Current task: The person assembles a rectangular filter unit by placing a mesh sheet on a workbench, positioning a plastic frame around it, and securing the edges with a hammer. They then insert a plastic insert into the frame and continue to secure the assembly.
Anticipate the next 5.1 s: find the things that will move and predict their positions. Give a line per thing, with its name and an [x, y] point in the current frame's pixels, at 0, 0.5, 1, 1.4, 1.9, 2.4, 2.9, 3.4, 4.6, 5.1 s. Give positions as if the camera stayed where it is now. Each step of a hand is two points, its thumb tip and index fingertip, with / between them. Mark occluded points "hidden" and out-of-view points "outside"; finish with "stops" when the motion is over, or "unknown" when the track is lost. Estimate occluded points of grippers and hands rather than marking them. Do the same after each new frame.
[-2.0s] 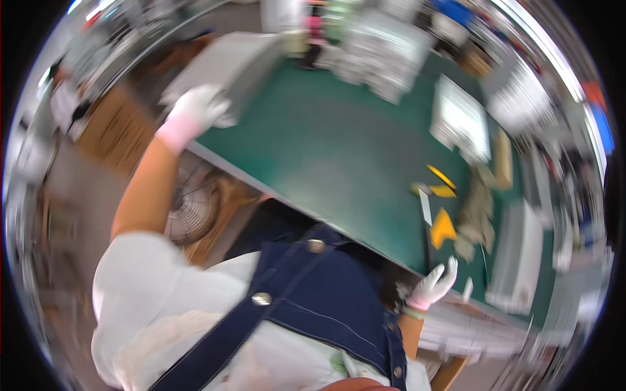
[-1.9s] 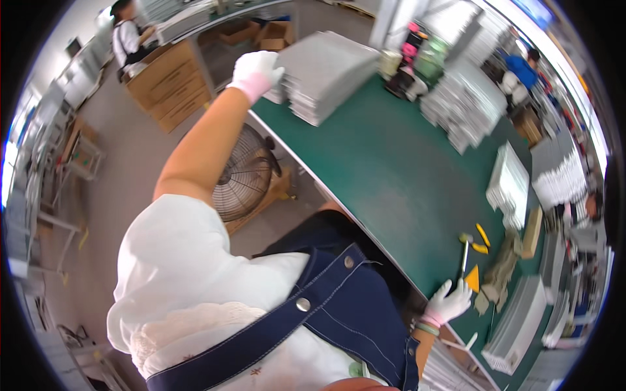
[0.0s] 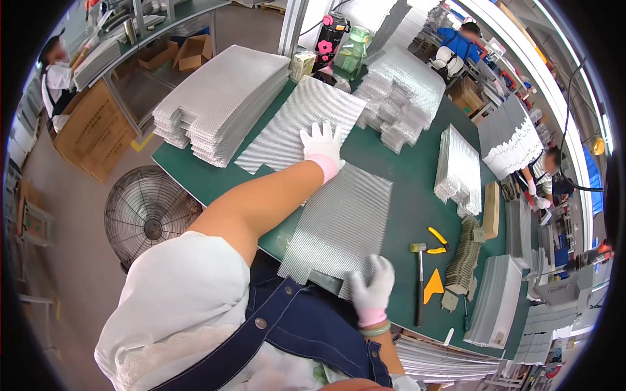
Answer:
fine notched metal mesh sheet: [340, 227] [355, 224] [355, 224] [355, 224] [355, 224] [355, 224] hidden hidden hidden hidden
fine notched metal mesh sheet: [298, 125] [280, 41] [233, 90] [226, 89] [218, 88] [211, 88] stops
coarse notched metal mesh sheet: hidden hidden hidden hidden hidden [423, 220] [362, 227] [358, 227] [369, 214] [369, 214]
shiny notched metal mesh sheet: [461, 168] [461, 168] [461, 168] [461, 168] [461, 168] [461, 168] [461, 168] [461, 168] [464, 162] [472, 157]
left hand: [337, 146]/[333, 127] [241, 7]/outside [222, 88]/[214, 84] [349, 58]/[331, 47] [426, 14]/[416, 5] [356, 235]/[361, 200] [332, 248]/[321, 229] [325, 246]/[314, 231] [338, 240]/[331, 209] [339, 239]/[334, 211]
right hand: [356, 274]/[373, 258] [353, 281]/[372, 265] [344, 280]/[369, 260] [345, 288]/[373, 263] [350, 292]/[363, 275] [464, 299]/[446, 260] [374, 271]/[397, 261] [371, 270]/[396, 259] [456, 168]/[465, 174] [470, 154]/[486, 164]

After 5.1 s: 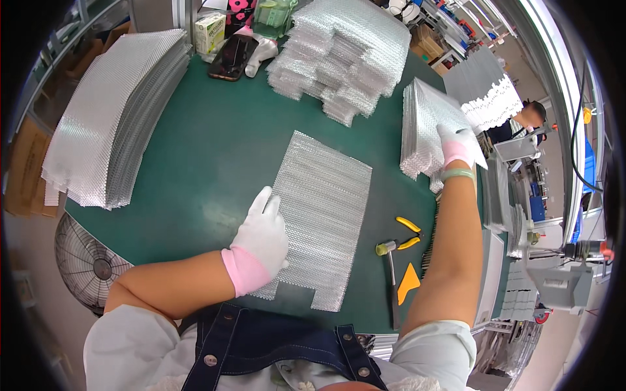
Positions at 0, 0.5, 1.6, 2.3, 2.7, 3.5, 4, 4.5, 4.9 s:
shiny notched metal mesh sheet: [442, 122] hidden [524, 135] [321, 254] [315, 226] [315, 251] stops
white glove with pink cuff: hidden hidden hidden hidden hidden hidden hidden [352, 380] outside
left hand: [282, 263]/[269, 228] [285, 263]/[269, 230] [311, 264]/[303, 216] [283, 269]/[252, 225] [283, 248]/[257, 217] outside outside [299, 336]/[310, 333] outside
right hand: [443, 122]/[461, 133] [497, 144]/[501, 156] [519, 193]/[529, 177] [351, 293]/[379, 271] [335, 269]/[359, 253] outside outside outside outside

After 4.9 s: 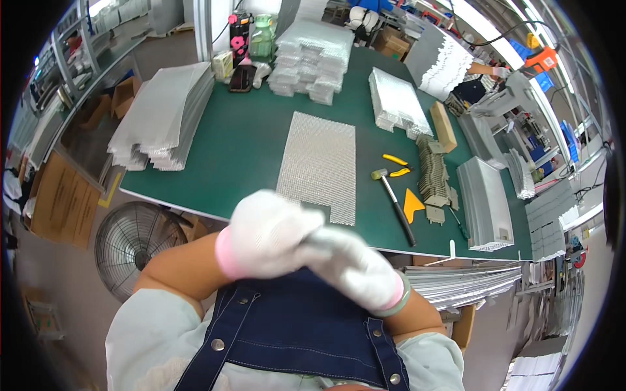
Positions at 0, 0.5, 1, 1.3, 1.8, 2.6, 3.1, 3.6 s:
white glove with pink cuff: [352, 269] [344, 299] [335, 295] [202, 254] [272, 219] [213, 289] [197, 271] [208, 282]
left hand: [318, 254]/[321, 221] [281, 280]/[270, 260] [262, 292]/[239, 283] [155, 203]/[153, 210] [315, 275]/[308, 272] [270, 295]/[265, 287] [240, 286]/[234, 273] [197, 297]/[188, 283]
right hand: [344, 281]/[296, 234] [356, 337]/[297, 271] [346, 303]/[275, 287] [425, 289]/[412, 268] outside outside outside [506, 375]/outside

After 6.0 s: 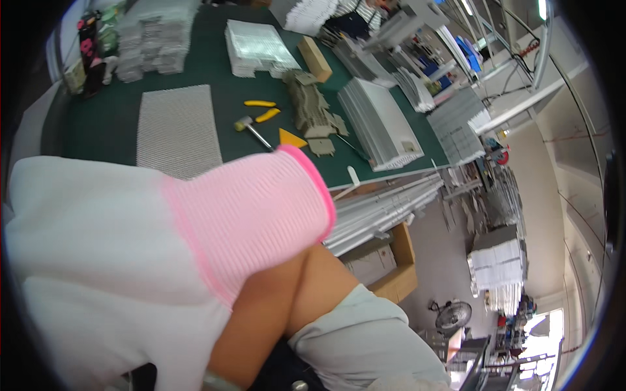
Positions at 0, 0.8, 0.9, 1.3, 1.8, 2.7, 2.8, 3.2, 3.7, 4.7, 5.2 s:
white glove with pink cuff: [147, 254] [116, 283] [107, 282] [74, 196] [127, 151] [147, 157] [156, 142] [156, 145] [199, 111] [170, 129] [213, 141]
left hand: [138, 312]/[117, 285] [105, 339]/[70, 310] [96, 335]/[56, 303] unknown

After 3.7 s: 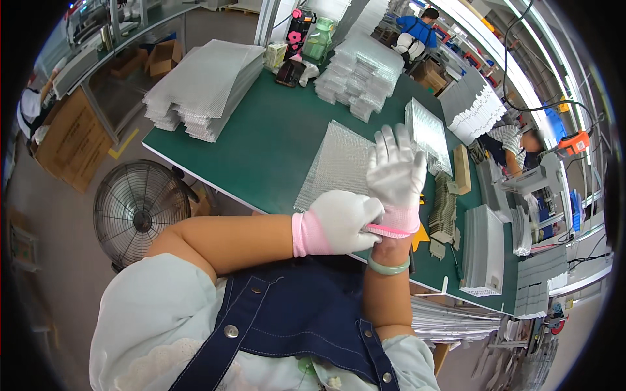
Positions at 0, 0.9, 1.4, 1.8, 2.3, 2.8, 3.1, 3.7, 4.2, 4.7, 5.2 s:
shiny notched metal mesh sheet: [344, 174] [344, 174] [344, 174] [344, 174] [344, 174] [344, 174] [344, 178] [365, 173] [340, 177] stops
white glove with pink cuff: [396, 181] [370, 177] [396, 208] [384, 215] [294, 296] hidden hidden hidden hidden hidden hidden
left hand: [373, 234]/[372, 220] [377, 258]/[371, 253] [365, 289]/[356, 285] [349, 275]/[350, 266] [334, 275]/[328, 270] [311, 201]/[315, 196] [300, 201]/[302, 194] [298, 203]/[300, 196] [294, 200]/[298, 188] [299, 177]/[296, 169] [305, 189]/[302, 171]
right hand: [425, 152]/[401, 129] [396, 141]/[355, 127] [441, 189]/[400, 140] [433, 193]/[382, 158] [355, 288]/[242, 269] [380, 216]/[376, 208] [372, 220]/[386, 221] [403, 204]/[399, 200] [366, 209]/[368, 210] stops

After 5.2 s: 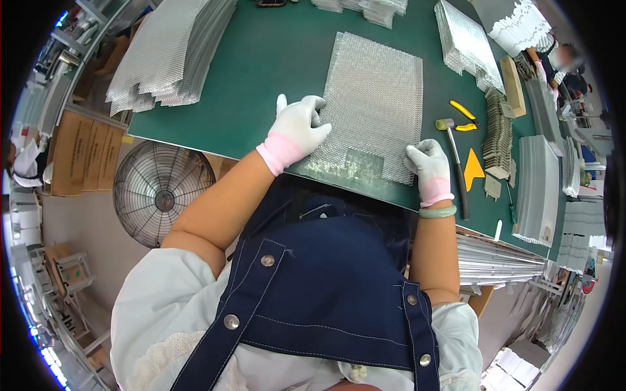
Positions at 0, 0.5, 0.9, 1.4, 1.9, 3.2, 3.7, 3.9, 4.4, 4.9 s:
shiny notched metal mesh sheet: [373, 105] [375, 104] [375, 100] [373, 104] [371, 103] [373, 120] [366, 128] stops
gray-green plastic insert: [492, 188] [492, 188] [492, 188] [492, 188] [492, 188] [489, 184] [395, 229] [360, 214] [355, 202] [353, 201]
left hand: [327, 127]/[320, 104] [333, 113]/[320, 102] [330, 107]/[319, 91] [333, 115]/[315, 102] [334, 116]/[314, 105] [331, 194]/[338, 177] [317, 172]/[326, 180] [333, 178]/[337, 182] [332, 184]/[340, 183] [340, 195]/[336, 200]
right hand: [409, 146]/[413, 149] [410, 145]/[414, 149] [411, 145]/[416, 148] [408, 147]/[415, 149] [406, 146]/[414, 150] [479, 183]/[499, 185] [405, 229]/[393, 221] [368, 218]/[357, 210] [364, 209]/[350, 200] [375, 200]/[361, 195]

